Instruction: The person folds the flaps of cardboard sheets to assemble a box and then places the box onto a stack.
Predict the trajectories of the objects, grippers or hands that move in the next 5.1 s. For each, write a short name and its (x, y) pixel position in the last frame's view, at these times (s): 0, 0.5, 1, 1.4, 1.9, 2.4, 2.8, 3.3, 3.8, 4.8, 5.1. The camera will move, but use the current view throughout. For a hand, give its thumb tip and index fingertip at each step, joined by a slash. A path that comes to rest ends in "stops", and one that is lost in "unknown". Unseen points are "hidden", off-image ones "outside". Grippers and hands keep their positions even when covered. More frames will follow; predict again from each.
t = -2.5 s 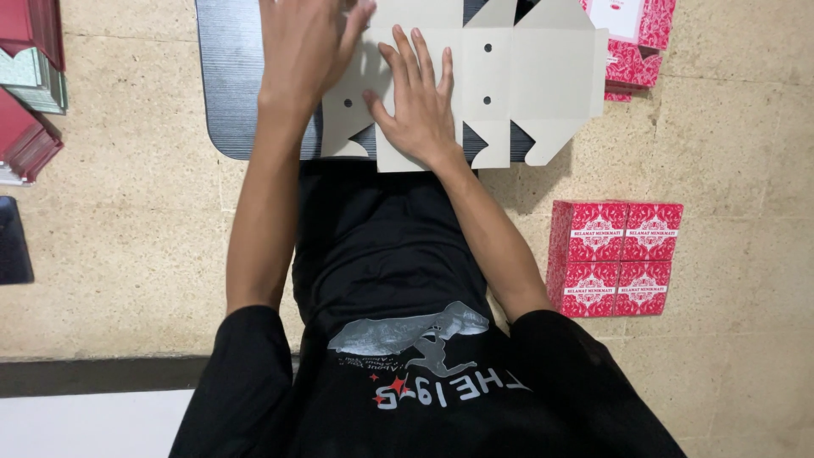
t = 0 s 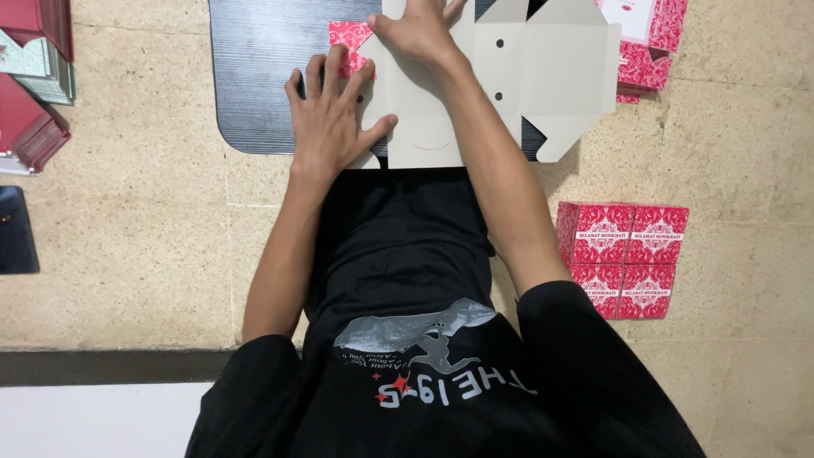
red patterned cardboard box: (460, 76) (461, 74) (462, 71) (460, 72) (461, 71) (455, 72) (456, 71) (441, 72) (447, 61) (454, 52) (448, 46)
left hand: (394, 117)/(368, 67) (383, 86)/(360, 72) (379, 85)/(360, 66) (380, 88)/(359, 69) (379, 87)/(358, 71) (379, 90)/(355, 39) (361, 75)/(355, 14) (352, 52)/(339, 22) (405, 154)/(403, 68) (407, 96)/(414, 88) (409, 81)/(411, 70)
right hand: (371, 18)/outside (372, 19)/outside (354, 19)/outside (369, 16)/outside (374, 12)/outside (466, 38)/(473, 2) (470, 186)/(482, 133) (476, 169)/(476, 138) (472, 164)/(477, 127) (504, 115)/(502, 111) (496, 115)/(486, 100)

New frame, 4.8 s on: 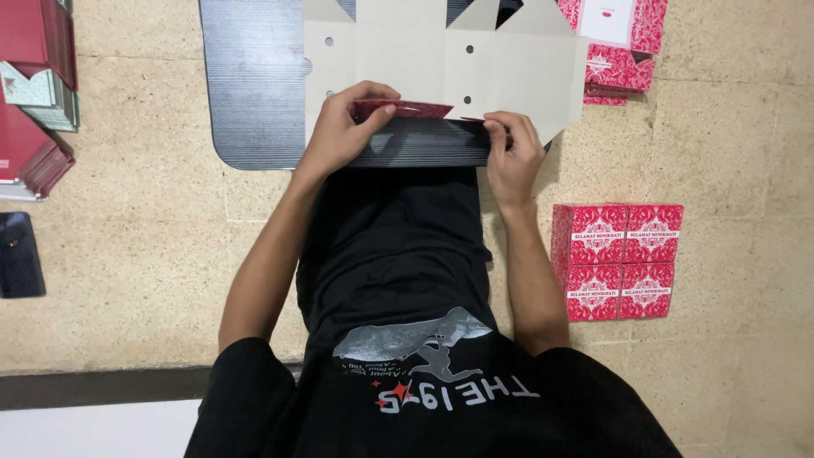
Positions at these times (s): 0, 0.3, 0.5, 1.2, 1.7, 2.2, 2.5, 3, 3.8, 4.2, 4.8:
left hand: (392, 107)/(399, 99) (393, 92)/(395, 83) (392, 91)/(395, 79) (380, 78)/(390, 75) (379, 78)/(387, 68) (380, 77)/(387, 71) (380, 78)/(387, 71) (381, 79)/(388, 72) (386, 83)/(379, 85) (343, 174)/(333, 138) (337, 130)/(330, 121)
right hand: (487, 121)/(486, 118) (480, 121)/(469, 107) (476, 106)/(469, 80) (474, 103)/(484, 73) (466, 99)/(477, 67) (461, 99)/(458, 75) (457, 100)/(452, 75) (458, 106)/(447, 73) (432, 98)/(423, 78) (432, 96)/(420, 85) (432, 94)/(418, 78)

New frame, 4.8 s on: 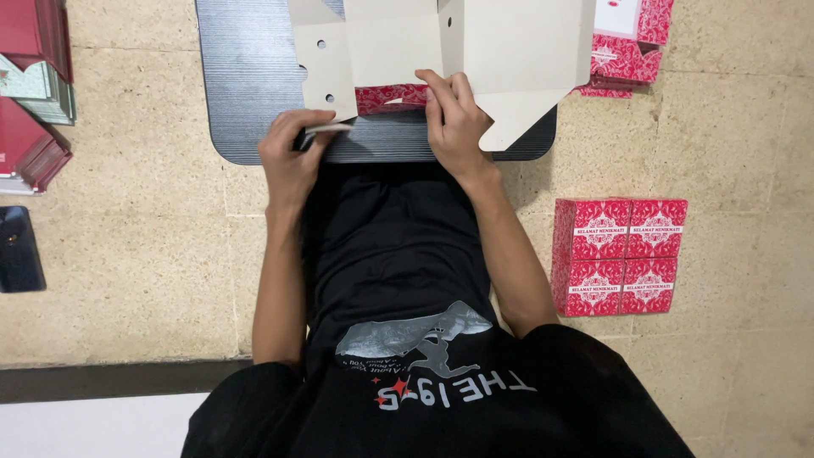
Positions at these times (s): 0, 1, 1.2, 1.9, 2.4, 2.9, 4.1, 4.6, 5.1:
red patterned cardboard box: (430, 53) (429, 49) (428, 48) (432, 46) (430, 41) (390, 20) (370, 64) stops
left hand: (336, 126)/(329, 117) (364, 84)/(359, 67) (368, 85)/(365, 69) (379, 84)/(387, 69) (401, 96)/(407, 93) (390, 78)/(410, 52) (440, 70)/(445, 6) (407, 21)/outside (408, 26)/outside
right hand: (434, 88)/(420, 72) (442, 100)/(418, 88) (447, 102)/(418, 83) (445, 99)/(417, 85) (440, 98)/(417, 93) (429, 112)/(433, 84) (450, 90)/(445, 65) (415, 134)/(423, 116) (410, 148)/(408, 115)

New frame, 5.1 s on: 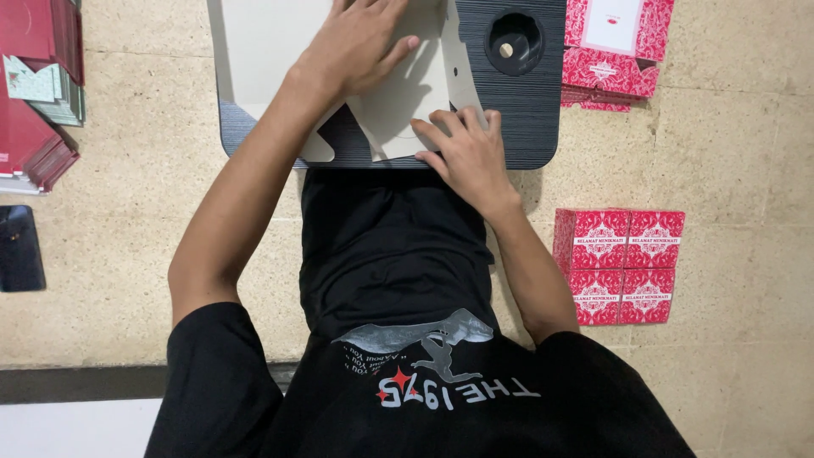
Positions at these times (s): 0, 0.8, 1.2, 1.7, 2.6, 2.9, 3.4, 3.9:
red patterned cardboard box: (379, 74) (388, 60) (393, 45) (389, 42) (392, 33) stops
left hand: (418, 39)/outside (375, 125)/(411, 110) (404, 140)/(398, 98) (412, 79)/(398, 88) (394, 77)/(416, 67) (392, 72)/(412, 69) (395, 60)/(398, 74) (416, 83)/(399, 75)
right hand: (416, 156)/(416, 124) (430, 117)/(439, 113) (428, 116)/(439, 113) (489, 141)/(447, 137) (451, 82)/(444, 60) (454, 73)/(452, 53) (458, 72)/(452, 61) (459, 66)/(453, 50)

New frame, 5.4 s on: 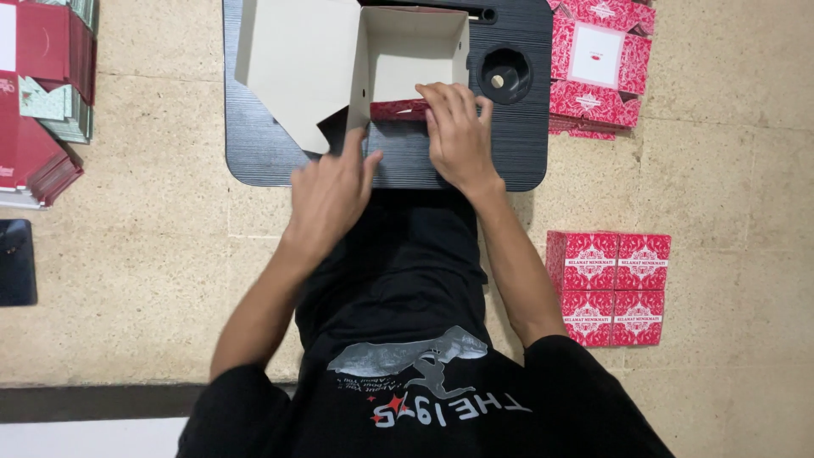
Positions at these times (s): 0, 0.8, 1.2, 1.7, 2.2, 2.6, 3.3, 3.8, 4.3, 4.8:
red patterned cardboard box: (392, 64) (388, 66) (386, 68) (387, 66) (400, 77) (400, 94) (405, 90) (406, 85) (390, 99) (389, 86)
left hand: (378, 155)/(358, 136) (362, 140)/(384, 109) (381, 114)/(376, 100) (386, 113)/(386, 86) (379, 118)/(387, 101) (360, 97)/(367, 67) (360, 92)/(368, 66) (279, 15)/outside (335, 46)/(316, 0) (323, 9)/outside
right hand: (429, 113)/(418, 89) (433, 110)/(411, 84) (431, 109)/(413, 89) (426, 111)/(409, 84) (380, 159)/(376, 117) (453, 94)/(459, 79) (446, 87)/(458, 71) (526, 37)/(515, 21) (493, 64)/(477, 25) (444, 63)/(435, 34)

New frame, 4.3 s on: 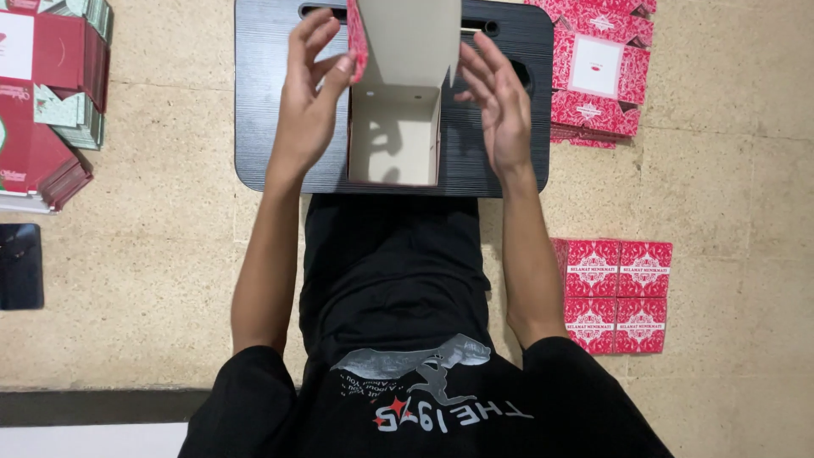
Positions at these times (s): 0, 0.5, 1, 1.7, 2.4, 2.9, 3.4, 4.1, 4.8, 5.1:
red patterned cardboard box: (398, 108) (398, 95) (405, 87) (408, 85) (409, 83) (415, 84) (414, 85) (411, 88) (413, 86) (468, 113)
left hand: (347, 57)/(330, 14) (336, 22)/(333, 2) (363, 67)/(362, 24) (373, 89)/(355, 51) (382, 135)/(374, 85) (380, 128)/(388, 110) (376, 130)/(383, 108) (379, 113)/(360, 55) (373, 119)/(348, 60) (428, 143)/(421, 90)
right hand: (499, 75)/(483, 38) (451, 74)/(443, 46) (443, 94)/(471, 35) (462, 105)/(459, 63) (448, 124)/(447, 114) (450, 132)/(449, 123) (444, 142)/(447, 123) (467, 124)/(477, 81) (452, 128)/(463, 89) (522, 143)/(522, 109)

